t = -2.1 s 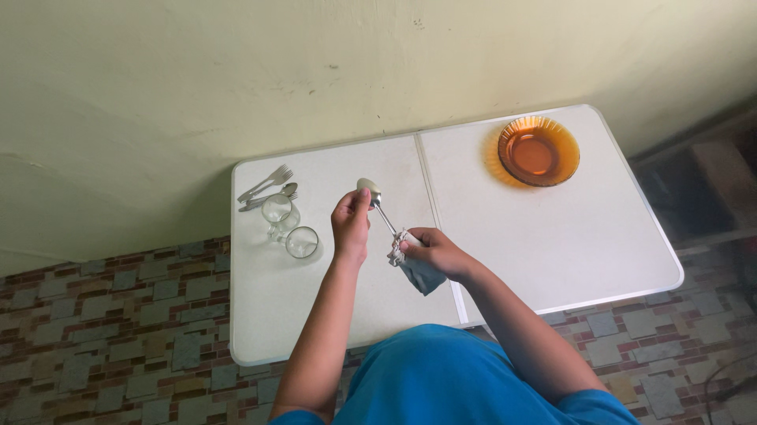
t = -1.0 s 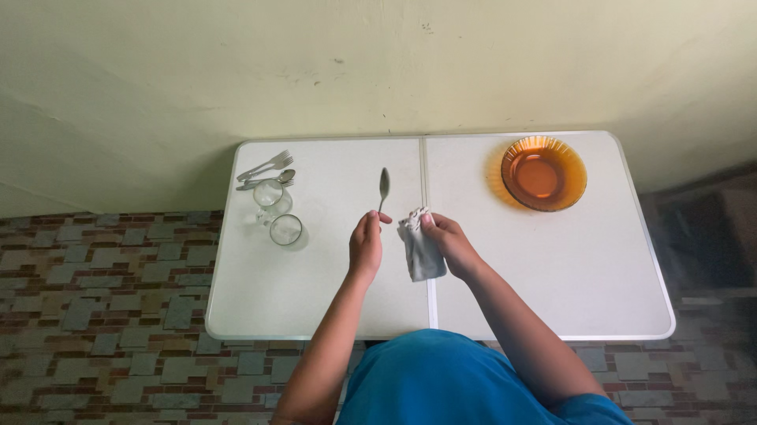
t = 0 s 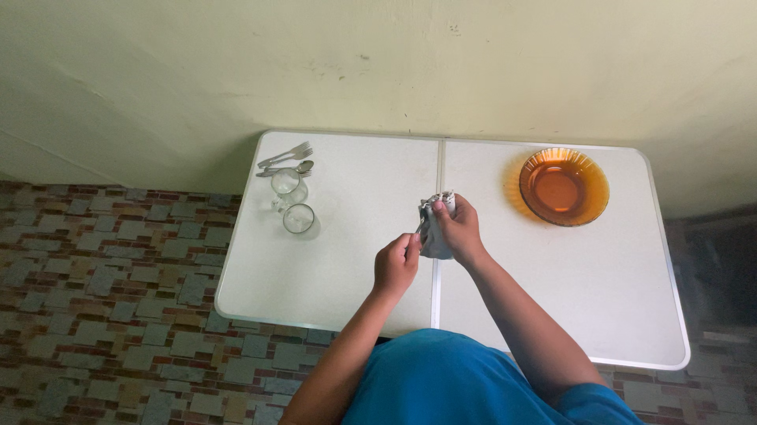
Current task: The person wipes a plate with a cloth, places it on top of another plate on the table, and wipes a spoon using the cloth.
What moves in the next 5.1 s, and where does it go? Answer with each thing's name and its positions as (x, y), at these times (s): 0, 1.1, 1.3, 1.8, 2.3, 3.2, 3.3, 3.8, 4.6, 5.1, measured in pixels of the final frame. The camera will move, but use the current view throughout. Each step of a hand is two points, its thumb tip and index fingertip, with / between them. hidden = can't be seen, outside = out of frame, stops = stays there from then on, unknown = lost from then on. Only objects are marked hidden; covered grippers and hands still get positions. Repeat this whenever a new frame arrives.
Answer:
metal spoon: (422, 222) (411, 224) (409, 225) (411, 221) (403, 218) (420, 218) (418, 216) (405, 209) (397, 213) (394, 216)
grey folded cloth: (434, 228) (421, 236) (420, 236) (425, 228) (441, 215) (424, 234) (422, 234) (413, 230) (407, 227) (406, 225)
left hand: (417, 237)/(418, 244) (404, 233)/(405, 237) (404, 232)/(404, 239) (404, 233)/(403, 238) (397, 229)/(397, 241) (416, 233)/(413, 245) (415, 231)/(414, 242) (404, 224)/(404, 236) (392, 225)/(391, 234) (388, 227)/(389, 234)
right hand: (434, 200)/(432, 203) (417, 202)/(423, 190) (418, 200)/(425, 189) (426, 194)/(433, 182) (454, 183)/(458, 172) (426, 198)/(424, 201) (425, 198)/(419, 203) (412, 212)/(407, 205) (405, 198)/(402, 205) (407, 197)/(404, 201)

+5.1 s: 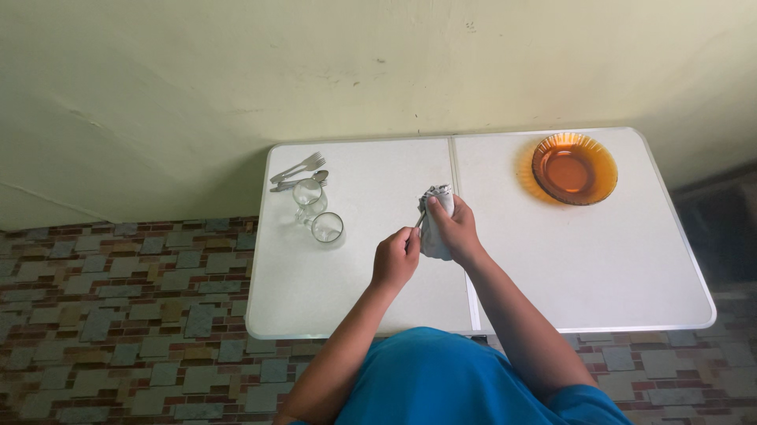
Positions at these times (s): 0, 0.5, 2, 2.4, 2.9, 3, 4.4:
metal spoon: (421, 220) (423, 221) (434, 223) (430, 224) (426, 221) (431, 222) (443, 226)
grey folded cloth: (434, 227) (443, 222) (448, 225) (453, 218) (437, 240) (440, 240) (455, 234)
left hand: (417, 231)/(418, 238) (421, 233)/(420, 243) (432, 234)/(430, 245) (427, 233)/(427, 246) (423, 233)/(424, 241) (426, 235)/(426, 244) (441, 236)/(439, 246)
right hand: (432, 199)/(428, 204) (439, 195)/(436, 201) (442, 196)/(438, 202) (451, 188)/(446, 193) (430, 212)/(428, 215) (431, 212)/(430, 215) (448, 206)/(446, 211)

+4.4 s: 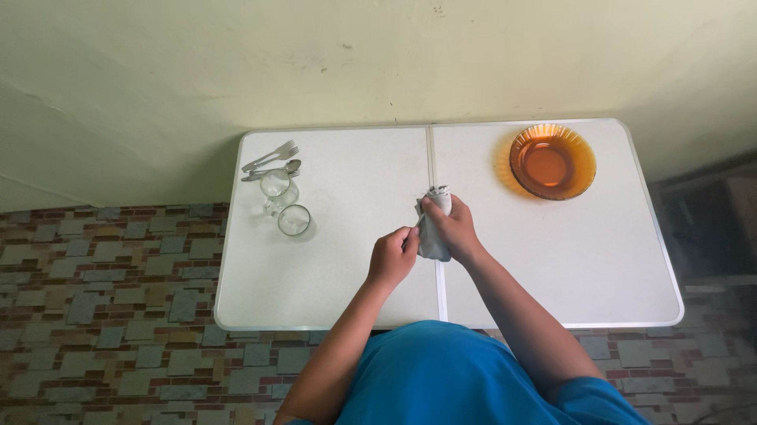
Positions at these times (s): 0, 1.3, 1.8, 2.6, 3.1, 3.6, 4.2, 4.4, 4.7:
grey folded cloth: (432, 228) (432, 227) (439, 217) (435, 223) (443, 217) (441, 220) (438, 220) (434, 229) (438, 228)
right hand: (425, 200)/(424, 204) (431, 199)/(427, 201) (439, 189)/(437, 191) (432, 196)/(428, 200) (442, 191)/(436, 193) (436, 195)/(432, 198) (434, 197)/(433, 197) (426, 205)/(424, 203) (430, 201)/(429, 204)

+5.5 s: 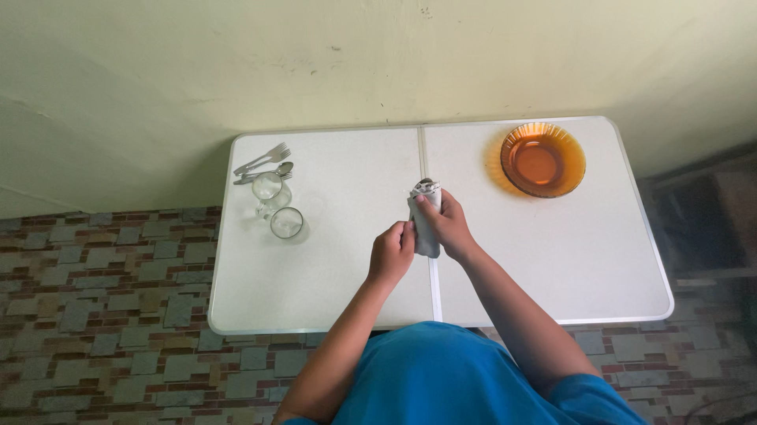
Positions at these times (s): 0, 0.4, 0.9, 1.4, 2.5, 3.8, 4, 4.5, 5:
metal spoon: (416, 210) (411, 212) (405, 212) (404, 211) (427, 189) (393, 213) (395, 214) (396, 216) (401, 217)
grey folded cloth: (425, 223) (423, 224) (417, 222) (414, 237) (429, 229) (416, 256) stops
left hand: (412, 224)/(413, 235) (407, 224)/(409, 234) (402, 224)/(403, 235) (399, 223)/(398, 239) (415, 226)/(418, 242) (382, 163)/(401, 166) (384, 165)/(404, 169) (383, 164)/(400, 166) (388, 162)/(408, 169)
right hand: (420, 196)/(417, 195) (415, 196)/(413, 199) (418, 195)/(416, 196) (407, 212)/(402, 214) (423, 205)/(418, 206) (399, 241)/(394, 242) (402, 230)/(396, 232) (401, 234)/(396, 236) (406, 223)/(401, 227)

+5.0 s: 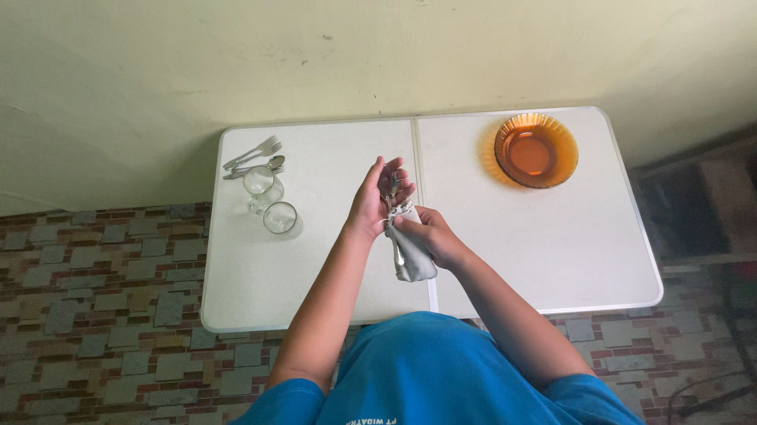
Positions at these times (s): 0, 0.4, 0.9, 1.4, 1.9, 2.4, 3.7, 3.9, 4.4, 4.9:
metal spoon: (393, 213) (388, 210) (391, 211) (390, 212) (381, 207) (391, 208) (423, 215) (422, 214) (400, 207) (383, 209)
grey folded cloth: (410, 248) (409, 248) (410, 246) (410, 246) (406, 247) (418, 245) (450, 242) (447, 242) (425, 241) (404, 242)
left hand: (380, 157)/(399, 163) (371, 156)/(389, 160) (378, 157)/(397, 164) (377, 161)/(395, 168) (365, 158)/(383, 161) (376, 161)/(394, 167) (398, 173)/(427, 174) (401, 173)/(428, 173) (377, 164)/(406, 163) (371, 167)/(395, 167)
right hand: (398, 219)/(393, 223) (394, 225)/(390, 228) (395, 222)/(392, 218) (393, 223)/(405, 211) (391, 224)/(400, 213) (400, 224)/(409, 211) (433, 222)/(444, 209) (431, 221)/(442, 209) (410, 219)/(419, 208) (390, 215)/(399, 206)

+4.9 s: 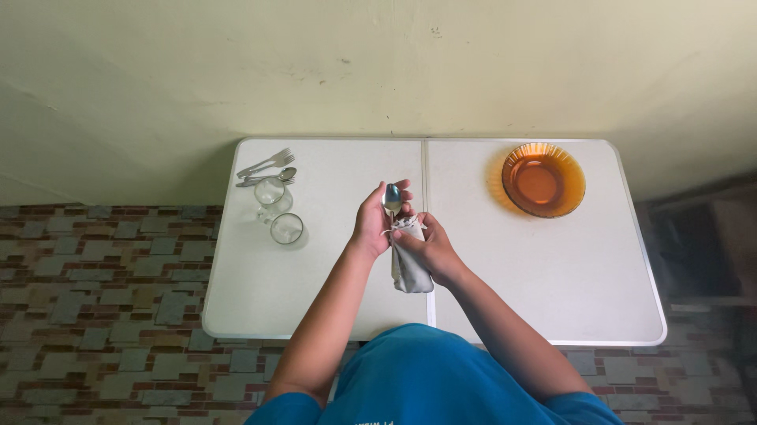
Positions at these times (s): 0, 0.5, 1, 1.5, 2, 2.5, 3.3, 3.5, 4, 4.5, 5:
metal spoon: (393, 224) (382, 221) (391, 230) (397, 235) (426, 241) (458, 243) (433, 236) (426, 237) (412, 232) (412, 228) (418, 231)
grey folded cloth: (410, 259) (398, 271) (399, 262) (404, 271) (440, 276) (478, 273) (451, 272) (442, 266) (424, 264) stops
left hand: (383, 182)/(407, 184) (373, 179)/(396, 180) (385, 186)/(410, 193) (391, 188)/(410, 201) (418, 191)/(435, 201) (440, 201)/(458, 203) (416, 188)/(428, 198) (413, 190)/(427, 201) (402, 183)/(417, 194) (398, 183)/(423, 197) (406, 187)/(431, 201)
right hand: (398, 231)/(409, 222) (385, 247)/(398, 238) (395, 232)/(405, 228) (396, 239)/(394, 242) (425, 251)/(424, 253) (460, 248)/(457, 253) (433, 247)/(432, 253) (425, 238)/(422, 244) (410, 236)/(409, 242) (411, 236)/(409, 242) (418, 233)/(413, 240)

